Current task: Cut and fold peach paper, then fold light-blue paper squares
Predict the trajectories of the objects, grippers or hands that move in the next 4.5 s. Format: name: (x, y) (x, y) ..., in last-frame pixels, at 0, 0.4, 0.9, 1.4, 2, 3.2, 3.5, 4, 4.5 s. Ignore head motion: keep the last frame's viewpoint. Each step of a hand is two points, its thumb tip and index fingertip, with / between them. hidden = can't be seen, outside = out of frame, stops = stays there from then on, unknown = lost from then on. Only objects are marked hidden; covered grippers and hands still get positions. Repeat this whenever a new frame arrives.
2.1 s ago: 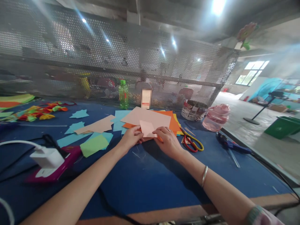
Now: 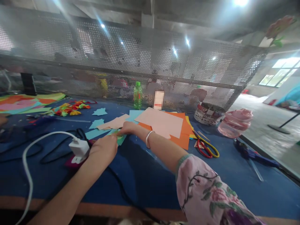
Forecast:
stack of light-blue paper squares: hidden (121, 123) (116, 134) (125, 128) (167, 149) (170, 150) (170, 148) stops
left hand: (114, 142)/(114, 142) (112, 133)/(111, 135) (118, 147)/(117, 147) (120, 145)/(120, 146) (139, 141)/(137, 143) (157, 149)/(162, 149) (157, 154)/(162, 151) (156, 157)/(161, 160) (158, 158)/(161, 158)

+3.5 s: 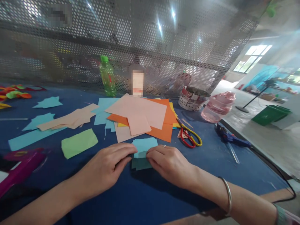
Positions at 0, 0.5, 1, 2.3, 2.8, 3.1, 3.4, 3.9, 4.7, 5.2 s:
stack of light-blue paper squares: (143, 154) (141, 156) (141, 155) (142, 156) (142, 157) (141, 157) (141, 160) stops
left hand: (130, 157)/(138, 151) (129, 162)/(136, 163) (131, 162)/(136, 162) (135, 169)/(139, 162) (131, 163)/(135, 165) (132, 162)/(136, 160) (132, 160)/(135, 156) (133, 157)/(132, 150) (132, 157)/(132, 152) (132, 157)/(132, 152)
right hand: (149, 158)/(147, 162) (144, 169)/(142, 158) (145, 164)/(142, 159) (147, 162)/(146, 165) (147, 158)/(149, 162) (148, 160)/(150, 164) (144, 163)/(150, 163) (148, 161)/(158, 165) stops

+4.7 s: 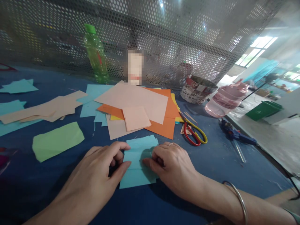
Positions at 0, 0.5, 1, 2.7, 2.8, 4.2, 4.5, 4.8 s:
right hand: (147, 160)/(158, 165) (147, 159)/(157, 166) (147, 158)/(157, 165) (152, 162)/(149, 152) (148, 161)/(149, 152) (150, 156)/(147, 162) (144, 170)/(142, 170) (140, 170)/(145, 169)

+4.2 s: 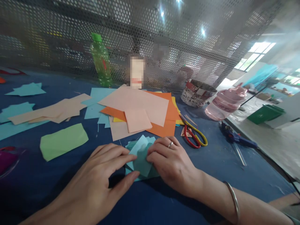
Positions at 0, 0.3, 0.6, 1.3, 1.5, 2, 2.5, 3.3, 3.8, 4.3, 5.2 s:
left hand: (135, 171)/(138, 159) (127, 166)/(136, 161) (128, 169)/(138, 179) (130, 174)/(137, 183) (130, 174)/(138, 181) (135, 174)/(141, 180) (135, 173)/(140, 181) (135, 174)/(135, 185) (135, 173)/(136, 184) unknown
right hand: (152, 157)/(148, 163) (145, 170)/(143, 170) (141, 170)/(146, 170) (144, 161)/(150, 164) (144, 160)/(150, 164) (144, 161)/(149, 164) (143, 160)/(149, 163) (144, 165)/(149, 157) (154, 162)/(149, 156) (157, 161)/(145, 152) (148, 168)/(146, 170)

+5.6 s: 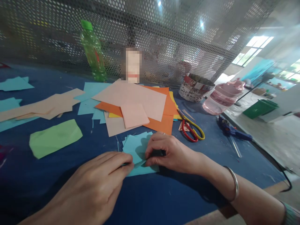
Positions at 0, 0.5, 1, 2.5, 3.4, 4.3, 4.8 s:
left hand: (120, 170)/(137, 170) (118, 171)/(141, 162) (118, 174)/(140, 165) (115, 176)/(130, 183) (117, 171)/(135, 164) (115, 174)/(134, 177) (115, 177)/(135, 178)
right hand: (144, 166)/(146, 161) (142, 158)/(148, 156) (144, 157)/(149, 156) (153, 149)/(149, 144) (151, 147)/(145, 149) (142, 161)/(145, 160) (140, 157)/(144, 157)

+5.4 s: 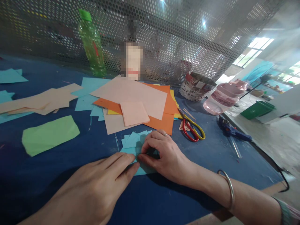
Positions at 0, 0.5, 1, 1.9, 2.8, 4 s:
left hand: (117, 175)/(139, 169) (116, 180)/(138, 170) (116, 179)/(137, 174) (119, 168)/(137, 163) (117, 174)/(139, 174) (118, 169)/(134, 164)
right hand: (140, 156)/(144, 155) (139, 157)/(145, 148) (138, 162)/(143, 148) (140, 160)/(143, 153) (151, 139)/(145, 135) (149, 152)/(146, 158)

